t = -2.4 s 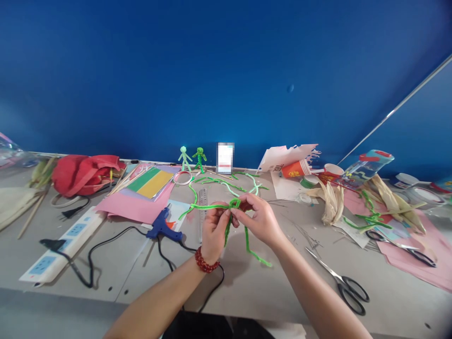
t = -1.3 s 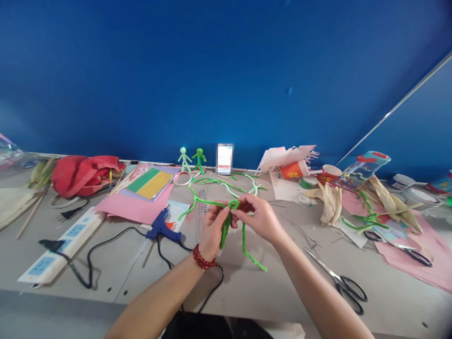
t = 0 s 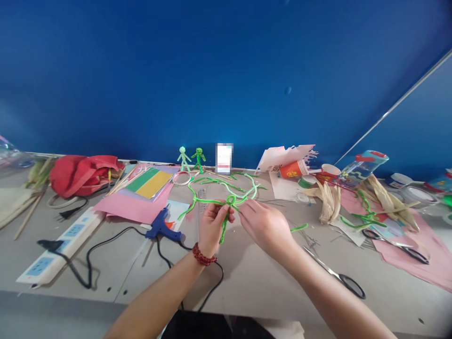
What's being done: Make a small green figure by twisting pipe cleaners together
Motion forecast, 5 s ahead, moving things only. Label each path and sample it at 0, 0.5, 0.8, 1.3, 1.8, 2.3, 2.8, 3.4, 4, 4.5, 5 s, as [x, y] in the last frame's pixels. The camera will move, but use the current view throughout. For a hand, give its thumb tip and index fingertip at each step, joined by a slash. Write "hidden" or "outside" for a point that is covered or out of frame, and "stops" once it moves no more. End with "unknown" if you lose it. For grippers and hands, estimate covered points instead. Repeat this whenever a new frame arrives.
green pipe cleaner figure: [230, 204] [231, 208] [240, 214] [231, 206] [227, 203] [230, 207] [240, 213] [240, 213] [233, 208] stops
left hand: [229, 205]/[227, 205] [236, 210]/[234, 215] [240, 216]/[237, 215] [230, 207]/[228, 205] [225, 204]/[223, 204] [236, 211]/[232, 216] [240, 218]/[238, 220] [241, 214]/[236, 216] [230, 209]/[228, 207] [227, 204]/[223, 206] [235, 209]/[230, 214]
right hand: [245, 212]/[244, 219] [240, 202]/[240, 208] [236, 204]/[238, 207] [237, 201]/[238, 205] [248, 210]/[246, 213] [247, 207]/[246, 214] [239, 199]/[233, 206] [236, 196]/[233, 195] [243, 201]/[240, 203] [247, 212]/[242, 212] [249, 200]/[247, 211]

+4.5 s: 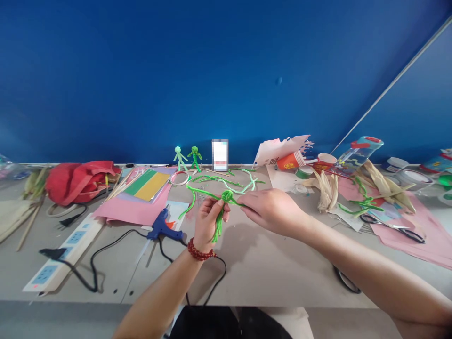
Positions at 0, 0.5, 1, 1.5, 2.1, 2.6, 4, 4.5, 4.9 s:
green pipe cleaner figure: [226, 201] [227, 203] [238, 212] [236, 213] [223, 203] [218, 198] [228, 201] [231, 204] [235, 208]
left hand: [224, 200]/[221, 203] [232, 204]/[228, 210] [235, 213]/[233, 212] [233, 213]/[231, 212] [221, 204]/[220, 202] [217, 197]/[213, 200] [226, 201]/[223, 207] [231, 209]/[230, 211] [232, 211]/[232, 212]
right hand: [244, 206]/[240, 206] [245, 194]/[244, 205] [240, 203]/[238, 206] [239, 206]/[239, 209] [234, 200]/[235, 209] [233, 199]/[231, 204] [239, 200]/[239, 205] [237, 200]/[240, 204] [234, 204]/[240, 200]

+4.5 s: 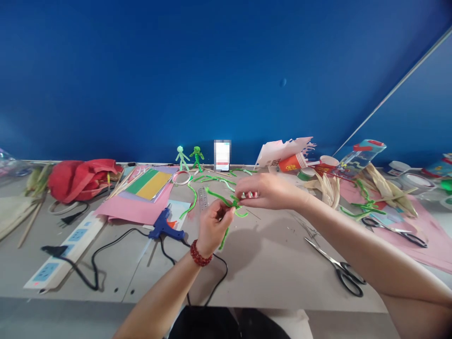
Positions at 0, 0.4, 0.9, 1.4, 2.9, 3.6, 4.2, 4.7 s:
green pipe cleaner figure: [234, 204] [239, 208] [239, 211] [225, 201] [239, 210] [231, 211] [232, 219] [232, 220]
left hand: [234, 209]/[233, 212] [235, 211]/[235, 212] [234, 214]/[233, 213] [222, 202]/[221, 201] [236, 217]/[232, 205] [230, 209]/[230, 205] [227, 213]/[231, 211] [227, 213]/[231, 211]
right hand: [241, 201]/[243, 204] [237, 205]/[244, 201] [234, 204]/[228, 197] [234, 201]/[228, 196] [245, 211]/[242, 208] [243, 214]/[241, 204] [244, 225]/[240, 215] [242, 220]/[241, 216]

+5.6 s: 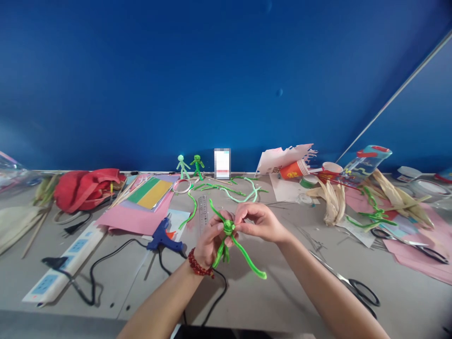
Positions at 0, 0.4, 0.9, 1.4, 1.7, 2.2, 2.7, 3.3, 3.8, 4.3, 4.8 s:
green pipe cleaner figure: [228, 231] [229, 230] [230, 229] [230, 229] [227, 226] [228, 223] [227, 219] stops
right hand: [237, 228]/[238, 229] [237, 227]/[242, 226] [235, 228]/[240, 225] [234, 227]/[240, 221] [236, 222]/[233, 225] [236, 219]/[233, 220] [237, 223]/[237, 219] [233, 220]/[238, 218] [236, 221]/[239, 214] [234, 221]/[241, 213] [233, 220]/[242, 212]

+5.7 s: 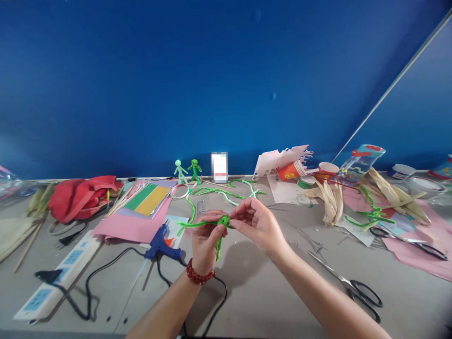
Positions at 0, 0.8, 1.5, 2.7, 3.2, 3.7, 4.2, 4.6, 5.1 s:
green pipe cleaner figure: [223, 223] [224, 230] [226, 232] [227, 233] [229, 233] [231, 234] [230, 234] [231, 229] [233, 228]
left hand: [223, 225]/[220, 221] [220, 221]/[222, 221] [223, 224]/[224, 224] [225, 224]/[225, 224] [227, 223]/[226, 224] [228, 225]/[228, 225] [227, 227]/[227, 224] [229, 230]/[225, 217] [234, 233]/[227, 220]
right hand: [231, 223]/[239, 215] [234, 224]/[231, 218] [233, 229]/[235, 227] [234, 226]/[233, 226] [234, 227]/[233, 223] [235, 228]/[235, 227] [236, 230]/[233, 226] [236, 237]/[231, 219] [238, 235]/[232, 223]

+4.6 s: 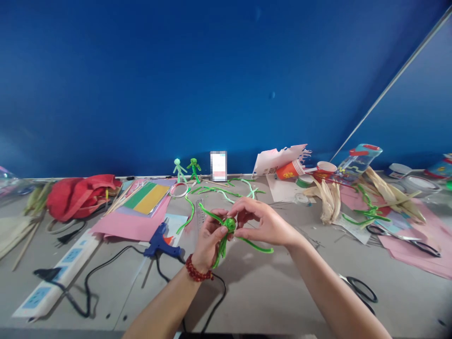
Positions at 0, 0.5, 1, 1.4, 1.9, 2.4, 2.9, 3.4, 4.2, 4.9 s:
green pipe cleaner figure: [230, 227] [232, 226] [230, 223] [233, 222] [236, 224] [234, 223] [232, 225] [232, 225] [236, 227] [238, 230]
left hand: [228, 227]/[224, 215] [232, 231]/[225, 218] [230, 227]/[225, 219] [233, 227]/[228, 218] [237, 228]/[234, 219] [237, 226]/[232, 218] [233, 225]/[231, 219] [232, 223]/[230, 221] [237, 229]/[234, 219] [241, 232]/[239, 224]
right hand: [235, 235]/[230, 217] [236, 232]/[231, 221] [238, 231]/[231, 216] [270, 199]/[259, 200] [275, 202]/[252, 212] [246, 226]/[244, 221] [243, 227]/[243, 227] [246, 229]/[244, 227] [255, 224]/[254, 218] [247, 229]/[240, 225]

